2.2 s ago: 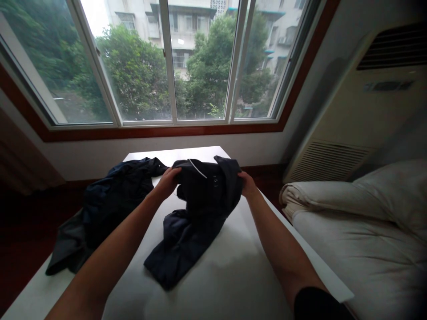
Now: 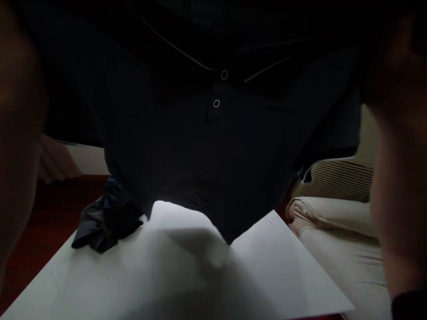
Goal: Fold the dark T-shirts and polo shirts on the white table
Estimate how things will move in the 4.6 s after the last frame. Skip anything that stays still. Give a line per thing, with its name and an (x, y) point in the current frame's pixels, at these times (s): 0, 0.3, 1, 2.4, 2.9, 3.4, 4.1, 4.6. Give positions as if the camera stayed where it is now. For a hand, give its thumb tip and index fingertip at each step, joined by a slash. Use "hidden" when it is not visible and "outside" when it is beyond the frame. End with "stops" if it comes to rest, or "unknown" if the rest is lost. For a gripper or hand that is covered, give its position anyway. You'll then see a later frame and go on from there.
dark gray polo shirt with white trim: hidden hidden (205, 237) (199, 225) (201, 225) (203, 229) (202, 228) (203, 224)

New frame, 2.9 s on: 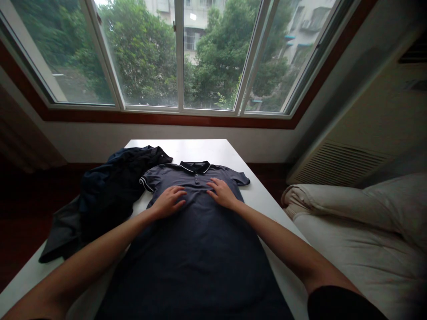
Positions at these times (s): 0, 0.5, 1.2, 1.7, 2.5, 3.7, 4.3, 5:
dark gray polo shirt with white trim: (197, 227) (200, 236) (199, 227) (200, 221) (207, 226) (206, 227) (207, 228) (210, 228)
left hand: (184, 202)/(188, 195) (193, 304)/(211, 263) (192, 178)/(189, 177) (194, 174)/(189, 167) (235, 192)/(232, 181) (236, 192)/(232, 179) (240, 199)/(239, 186) (217, 180)/(219, 177)
right hand: (208, 191)/(207, 184) (229, 246)/(222, 226) (206, 176)/(205, 171) (202, 175)/(204, 168) (247, 175)/(250, 175) (240, 183)/(242, 181) (246, 171)/(245, 170) (228, 186)/(226, 187)

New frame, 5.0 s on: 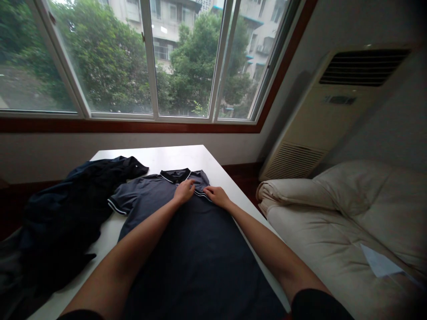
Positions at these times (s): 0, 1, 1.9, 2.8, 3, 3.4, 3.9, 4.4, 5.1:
left hand: (194, 185)/(196, 182) (191, 197)/(194, 191) (206, 311)/(220, 268) (165, 203)/(162, 192) (164, 201)/(161, 191) (130, 191)/(123, 185) (129, 188)/(127, 180) (154, 185)/(155, 178) (171, 192)/(163, 184)
right hand: (204, 191)/(203, 192) (196, 185)/(197, 178) (199, 184)/(204, 177) (209, 189)/(213, 182) (208, 188)/(213, 181) (176, 200)/(177, 189) (146, 199)/(149, 188) (158, 198)/(159, 193) (205, 187)/(206, 180)

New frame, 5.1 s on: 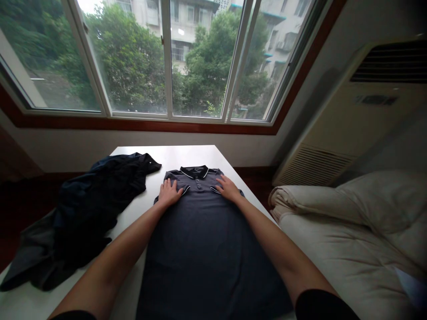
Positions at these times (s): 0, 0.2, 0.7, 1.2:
dark gray polo shirt with white trim: (202, 229) (200, 229) (199, 226) (196, 222)
left hand: (182, 189)/(175, 181) (182, 187)/(174, 179) (181, 181)/(175, 174) (179, 177)/(172, 171)
right hand: (216, 187)/(217, 180) (215, 187)/(216, 181) (213, 179)/(213, 176) (211, 178)/(213, 172)

